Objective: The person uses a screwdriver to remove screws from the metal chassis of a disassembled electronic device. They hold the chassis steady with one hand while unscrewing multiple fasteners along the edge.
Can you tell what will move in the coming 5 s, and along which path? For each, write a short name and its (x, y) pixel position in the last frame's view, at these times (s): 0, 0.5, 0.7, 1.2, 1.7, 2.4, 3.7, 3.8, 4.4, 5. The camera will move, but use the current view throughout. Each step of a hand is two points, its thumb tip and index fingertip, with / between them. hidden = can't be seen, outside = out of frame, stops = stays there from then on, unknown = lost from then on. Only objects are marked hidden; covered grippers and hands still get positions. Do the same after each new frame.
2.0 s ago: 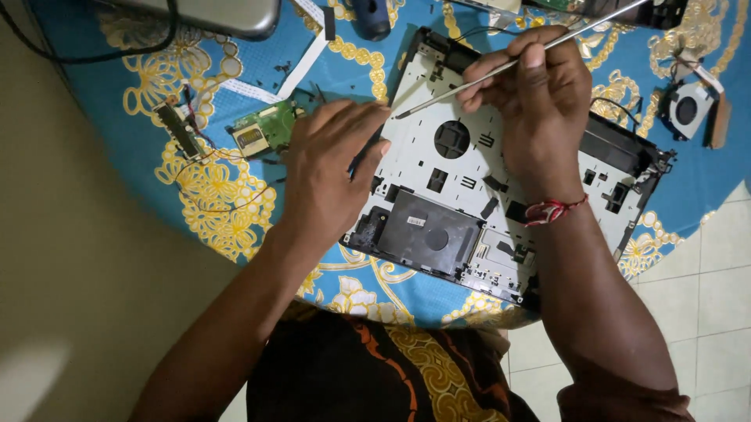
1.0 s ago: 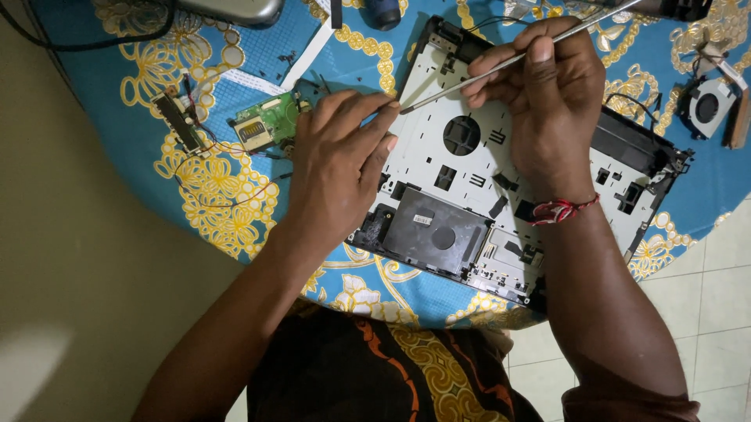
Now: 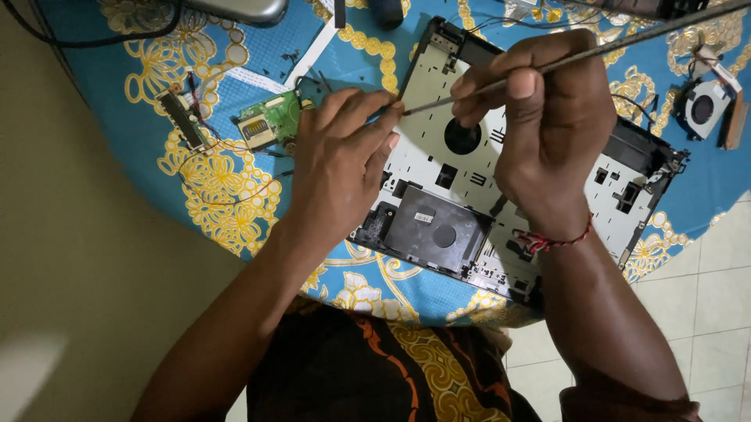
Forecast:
long thin metal screwdriver: (546, 69) (545, 67) (544, 66) (512, 68) (528, 75) (511, 72) (474, 66) (475, 65) (468, 69) (489, 64)
right hand: (526, 72)/(500, 72) (525, 68)/(501, 68) (522, 73)/(503, 64) (458, 82)/(447, 89) (485, 78)/(474, 72) (474, 77)/(467, 70) (447, 72)/(450, 74) (436, 71)/(448, 76) (439, 75)/(450, 73) (466, 65)/(486, 60)

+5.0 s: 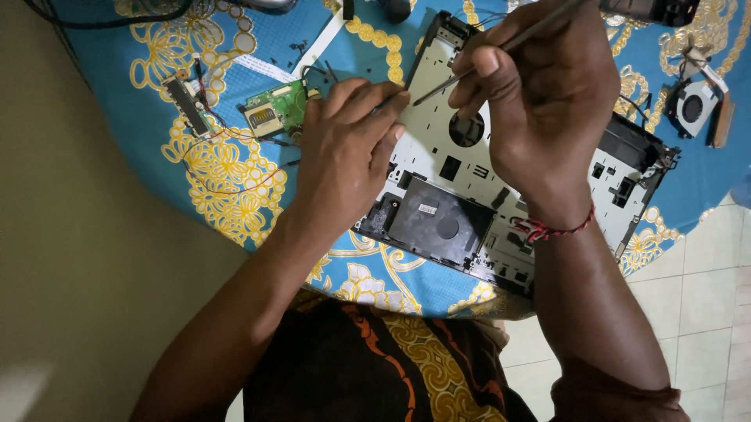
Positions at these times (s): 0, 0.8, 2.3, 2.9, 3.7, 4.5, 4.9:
long thin metal screwdriver: (505, 48) (530, 52) (538, 54) (550, 51) (537, 52) (520, 52) (486, 49)
right hand: (483, 48)/(501, 46) (531, 44)/(538, 43) (545, 49)/(548, 48) (530, 48)/(532, 47) (514, 50)/(522, 50) (493, 55)/(502, 48) (453, 48)/(483, 44)

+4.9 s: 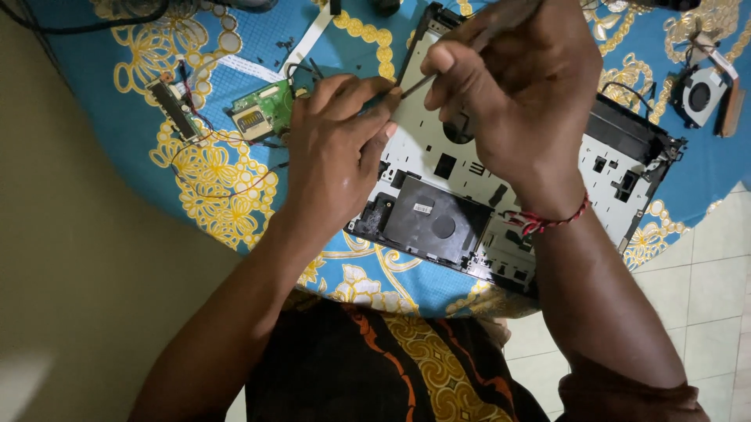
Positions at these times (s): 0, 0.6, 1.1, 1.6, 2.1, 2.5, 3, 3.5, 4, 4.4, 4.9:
long thin metal screwdriver: (474, 45) (482, 40) (490, 38) (488, 36) (472, 37) (482, 38) (483, 35) (498, 36) (512, 41) (506, 46) (503, 46)
right hand: (438, 45)/(470, 40) (468, 33)/(470, 41) (479, 32)/(481, 39) (476, 29)/(483, 35) (459, 30)/(474, 10) (472, 28)/(464, 43) (467, 29)/(469, 41) (482, 21)/(485, 35) (489, 31)/(497, 36) (478, 33)/(494, 41) (474, 37)/(488, 44)

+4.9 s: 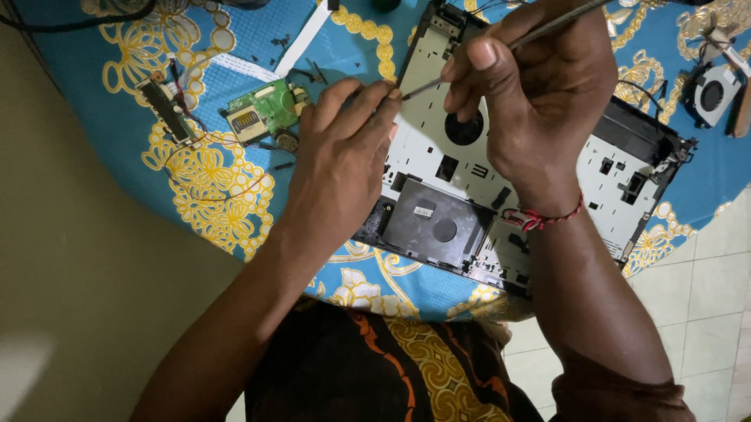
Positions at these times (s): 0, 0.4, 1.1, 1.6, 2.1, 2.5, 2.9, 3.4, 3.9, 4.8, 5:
long thin metal screwdriver: (509, 48) (499, 47) (470, 51) (477, 54) (484, 46) (507, 41) (541, 48) (542, 20) (532, 19) (526, 26) (534, 27)
left hand: (390, 128)/(401, 96) (389, 128)/(400, 95) (390, 131)/(399, 96) (390, 131)/(399, 94) (386, 129)/(400, 94) (387, 120)/(393, 87) (400, 91)/(394, 106) (402, 92)/(389, 97) (405, 95)/(384, 97) (405, 78)/(384, 93) (414, 97)/(388, 93)
right hand: (479, 39)/(494, 45) (467, 38)/(470, 53) (453, 55)/(454, 47) (450, 51)/(465, 55) (455, 43)/(480, 45) (520, 7)/outside (573, 7)/outside outside (544, 3)/outside (540, 6)/(573, 6) (549, 8)/(584, 8)

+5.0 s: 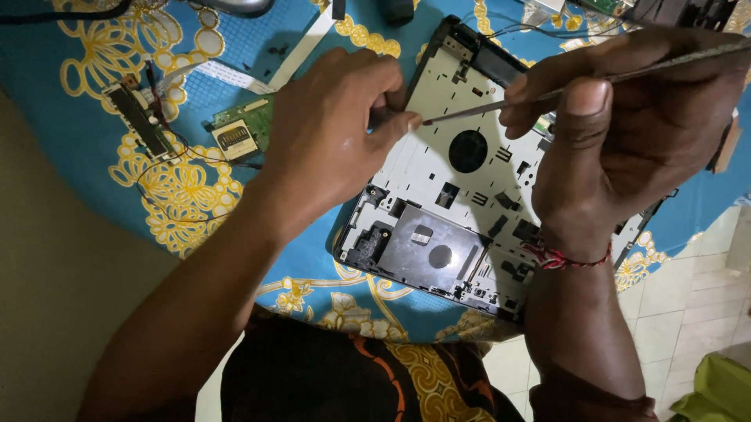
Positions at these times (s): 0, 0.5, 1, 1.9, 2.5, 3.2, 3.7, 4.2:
long thin metal screwdriver: (570, 89) (569, 89) (574, 85) (551, 104) (552, 103) (539, 110) (518, 95) (536, 104)
left hand: (416, 120)/(390, 116) (405, 113)/(386, 116) (402, 119)/(385, 119) (406, 112)/(385, 115) (404, 109)/(389, 113) (404, 109)/(385, 114) (403, 106)/(389, 114) (401, 79)/(392, 100)
right hand: (594, 78)/(625, 76) (588, 74)/(613, 66) (601, 77)/(634, 64) (549, 101)/(581, 87) (539, 103)/(571, 88) (480, 101)/(549, 96) (480, 98)/(494, 89) (460, 95)/(506, 115)

